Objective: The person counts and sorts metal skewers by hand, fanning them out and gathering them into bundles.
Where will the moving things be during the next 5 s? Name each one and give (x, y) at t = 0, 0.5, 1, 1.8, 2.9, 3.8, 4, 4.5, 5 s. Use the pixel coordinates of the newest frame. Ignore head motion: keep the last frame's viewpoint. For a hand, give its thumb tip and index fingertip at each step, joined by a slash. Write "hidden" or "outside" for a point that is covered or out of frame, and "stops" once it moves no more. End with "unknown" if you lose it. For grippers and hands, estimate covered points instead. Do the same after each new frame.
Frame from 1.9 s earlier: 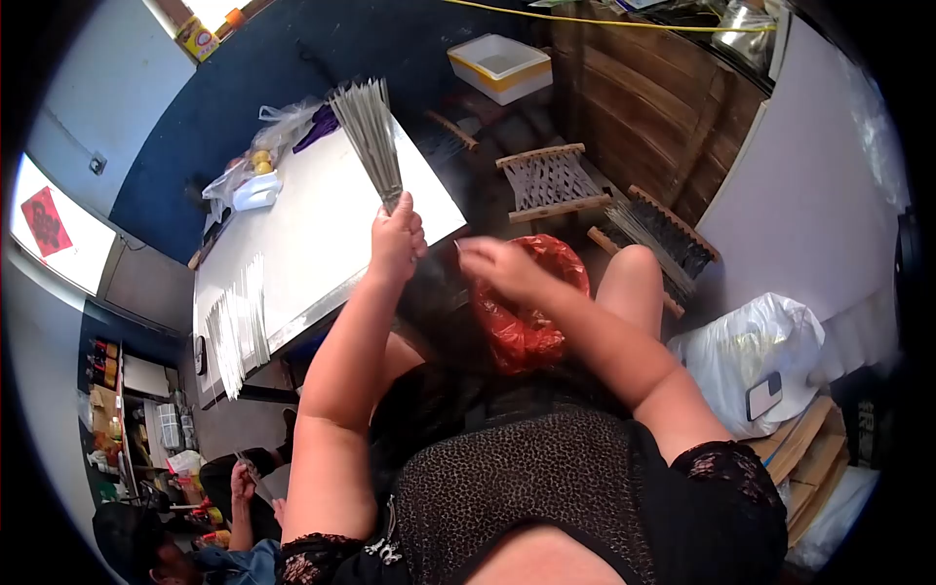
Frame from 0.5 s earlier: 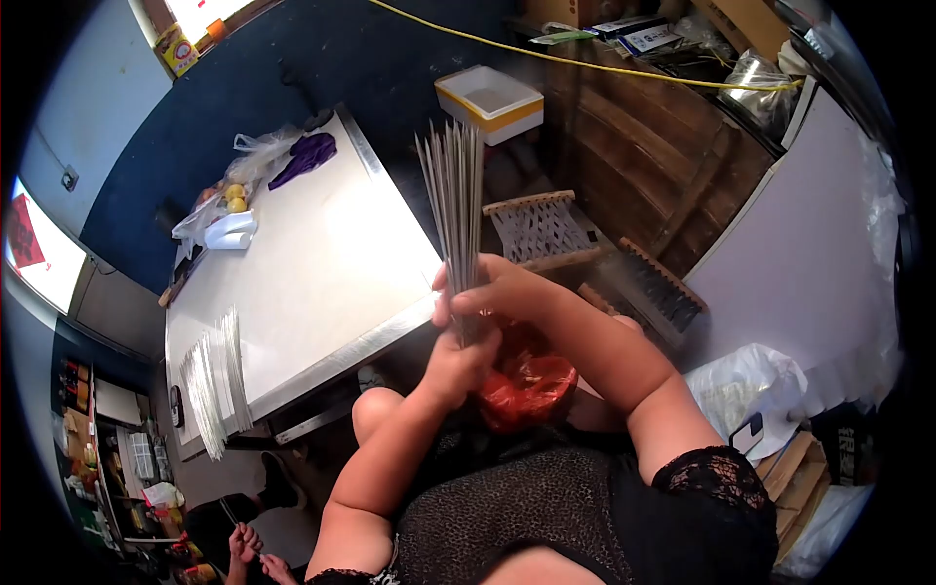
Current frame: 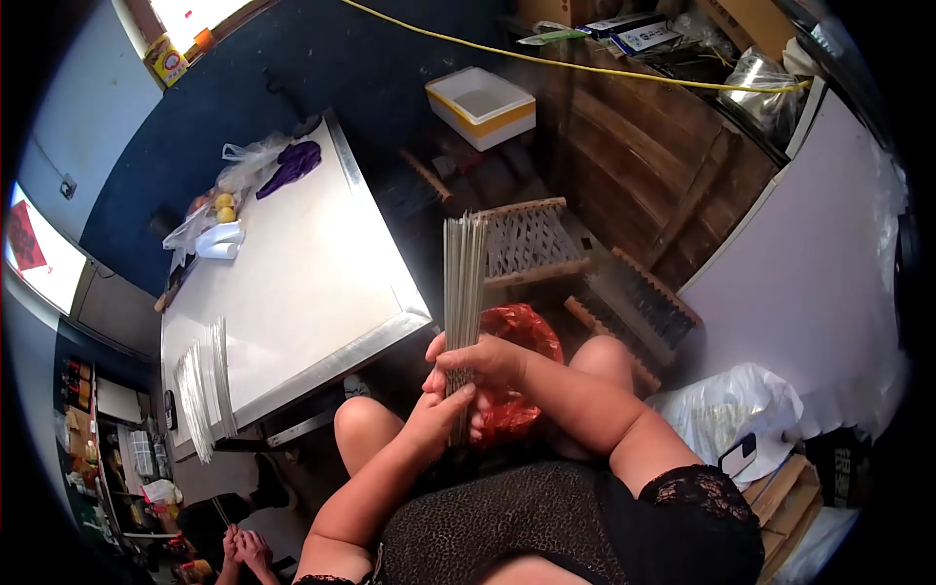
bundle of metal skewers: (462, 314) (394, 354) (398, 364) (385, 355) stops
left hand: (471, 384)/(478, 391) (438, 398)/(445, 395) (436, 398)/(443, 394) (418, 383)/(424, 377) stops
right hand: (443, 358)/(429, 356) (430, 373)/(435, 379) (433, 373)/(434, 380) (420, 359)/(419, 368) (420, 367)/(423, 374) (416, 370)/(421, 376) (418, 371)/(421, 373) (417, 363)/(424, 367) (415, 356)/(421, 361)

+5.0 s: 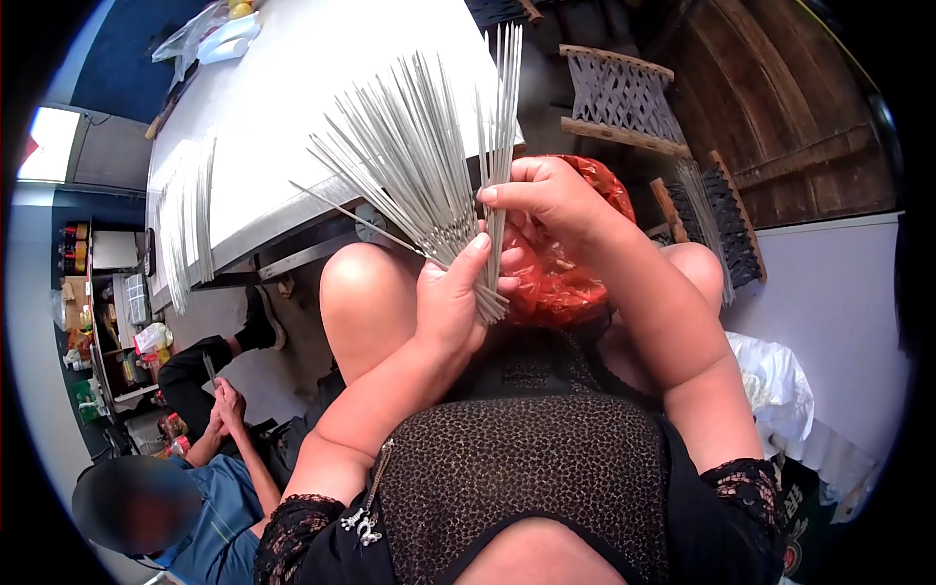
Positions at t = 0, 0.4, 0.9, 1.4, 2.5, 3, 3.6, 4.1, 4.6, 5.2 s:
bundle of metal skewers: (433, 186) (439, 187) (439, 188) (438, 188) (435, 189) (436, 189) (437, 189) (435, 189) (438, 190) (484, 189)
left hand: (483, 238)/(487, 219) (484, 244)/(489, 228) (486, 243)/(489, 224) (485, 243)/(486, 223) (477, 244)/(484, 228) (477, 241)/(485, 227) (482, 245)/(487, 231) (476, 241)/(491, 228) (482, 245)/(494, 232) (503, 290)/(502, 301)
right hand: (489, 195)/(494, 203) (478, 200)/(491, 211) (476, 208)/(474, 217) (482, 210)/(484, 219) (480, 191)/(489, 199) (485, 190)/(490, 198) (488, 169)/(496, 178) (484, 187)/(501, 198) (474, 204)/(491, 212) (482, 234)/(449, 210)

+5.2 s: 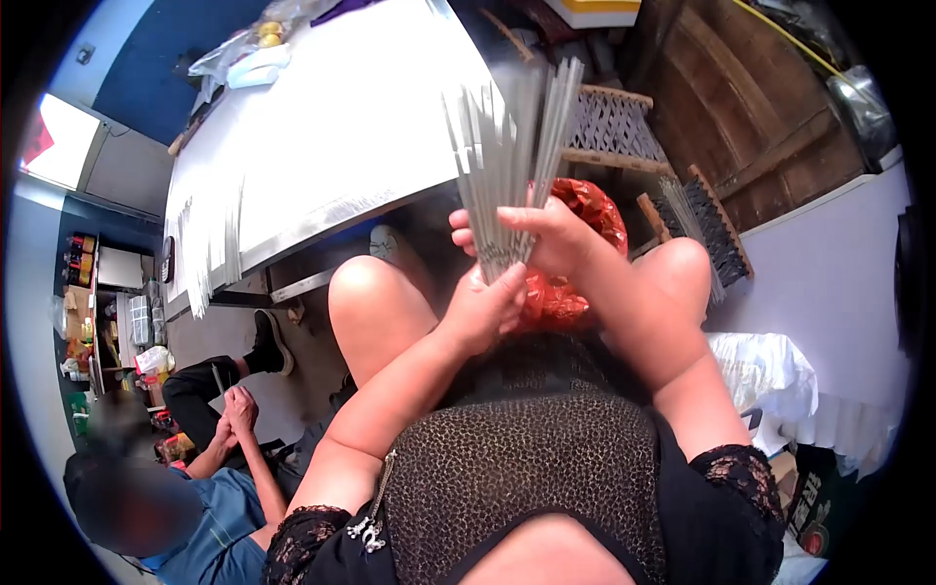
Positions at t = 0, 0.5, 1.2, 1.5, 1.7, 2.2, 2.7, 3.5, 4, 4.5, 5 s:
bundle of metal skewers: (502, 183) (576, 244) (423, 28) (411, 44) (392, 46) (381, 52) (362, 52) (362, 51) (371, 48) (370, 56) (367, 56)
left hand: (518, 269)/(518, 280) (552, 324)/(555, 309) (468, 107)/(468, 90) (454, 114)/(446, 95) (447, 110)/(436, 84) (441, 106)/(444, 88) (446, 105)/(435, 93) (442, 104)/(433, 94) (448, 100)/(441, 93) (445, 101)/(441, 95) (441, 96)/(439, 94)
right hand: (503, 211)/(475, 199) (502, 296)/(493, 280) (366, 63)/(364, 56) (366, 81)/(375, 70) (359, 78)/(368, 70) (365, 79)/(379, 69) (370, 76)/(378, 72) stops

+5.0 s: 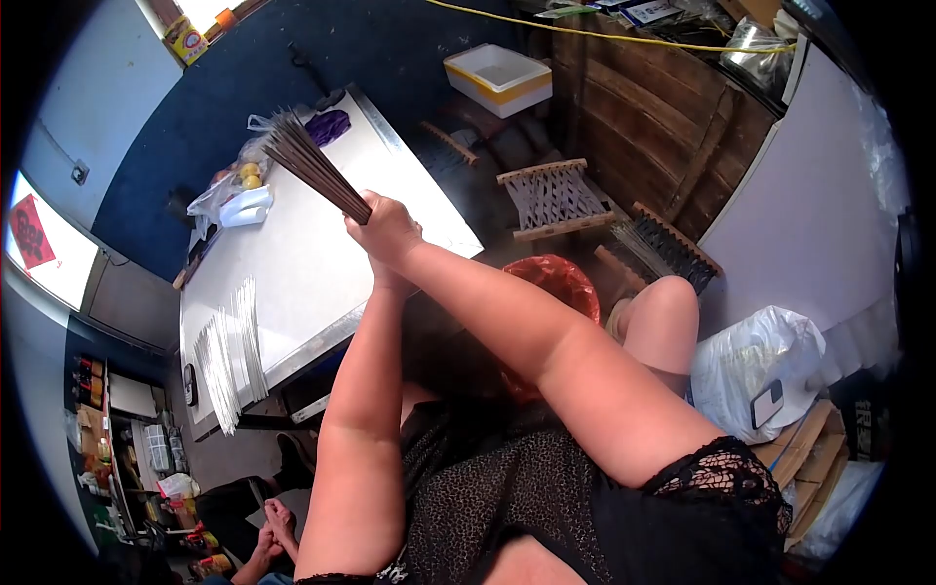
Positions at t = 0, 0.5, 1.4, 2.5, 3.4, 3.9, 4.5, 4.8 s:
bundle of metal skewers: (344, 197) (345, 198) (361, 192) (353, 192) (360, 190) (364, 188) (367, 188) (396, 212)
left hand: (406, 218)/(404, 218) (400, 212)/(402, 212) (409, 226)/(406, 223) (415, 224)/(407, 219) (421, 231)/(412, 218) (422, 232)/(413, 219) (421, 233)/(412, 219) (445, 276)/(428, 261)
right hand: (353, 214)/(357, 212) (351, 216)/(355, 211) (350, 219)/(353, 214) (350, 221)/(354, 207) (350, 217)/(355, 209) (350, 218)/(354, 213) (351, 216)/(353, 211) (367, 258)/(367, 255)

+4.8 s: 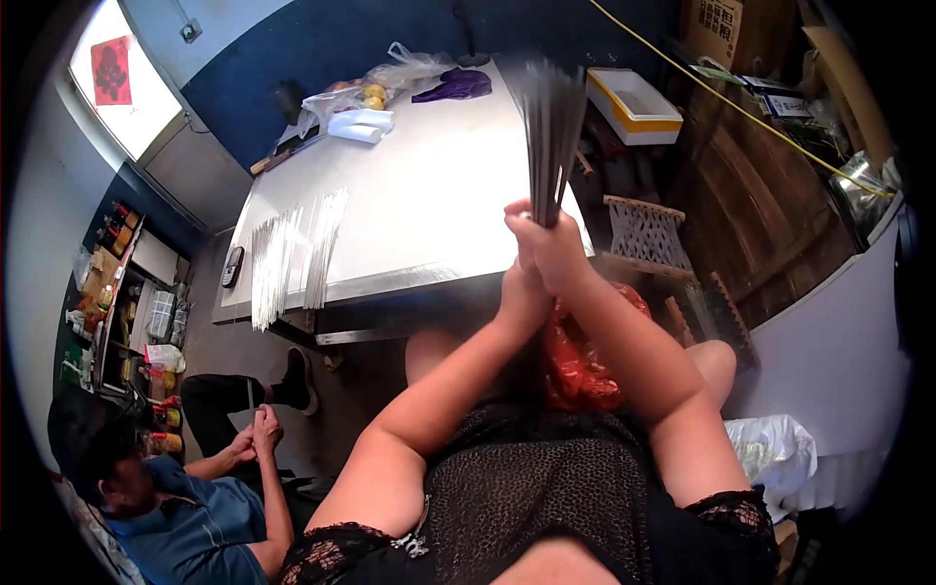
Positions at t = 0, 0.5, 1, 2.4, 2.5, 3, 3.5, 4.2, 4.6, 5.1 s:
bundle of metal skewers: (547, 190) (627, 301) (605, 320) (588, 321) stops
left hand: (560, 265)/(549, 246) (599, 372)/(601, 362) (598, 393)/(596, 378) (592, 396)/(589, 389) stops
right hand: (513, 219)/(511, 216) (584, 329)/(575, 322) (567, 349)/(563, 342) (550, 357)/(546, 352) (551, 356)/(546, 351) (551, 353)/(546, 349) (557, 364)/(551, 358) (554, 359)/(550, 354) stops

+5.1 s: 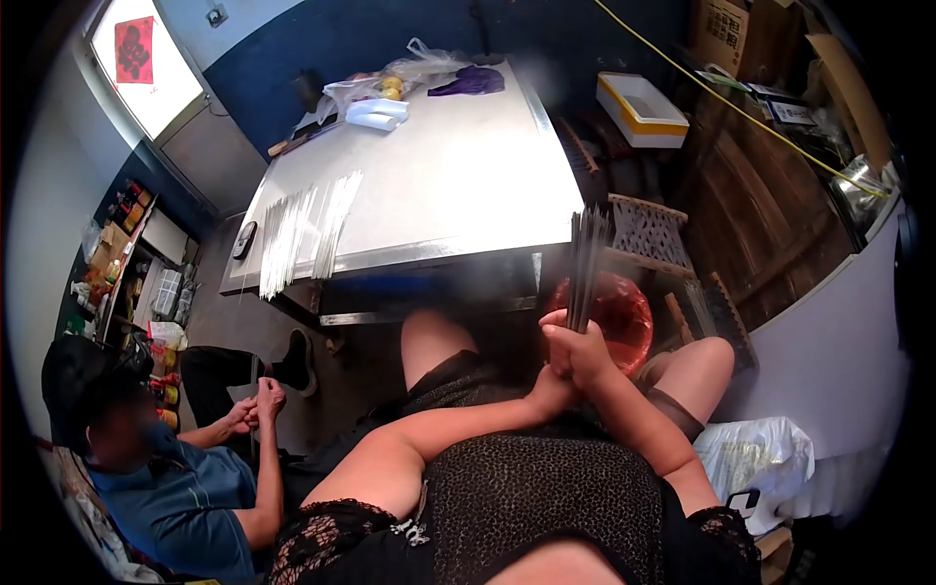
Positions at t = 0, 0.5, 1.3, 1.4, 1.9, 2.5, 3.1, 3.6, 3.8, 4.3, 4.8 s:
bundle of metal skewers: (581, 300) (584, 298) (584, 300) (583, 300) (578, 302) (580, 303) (586, 291) (598, 277) (602, 288) (601, 293) (507, 231)
left hand: (592, 379)/(588, 368) (589, 373)/(589, 369) (588, 380)/(587, 370) (588, 380)/(587, 372) (592, 377)/(590, 366) (586, 377)/(586, 368) (593, 372)/(588, 360) (592, 353)/(579, 363) (598, 357)/(596, 366) (598, 351)/(606, 353) (520, 262)/(528, 263)

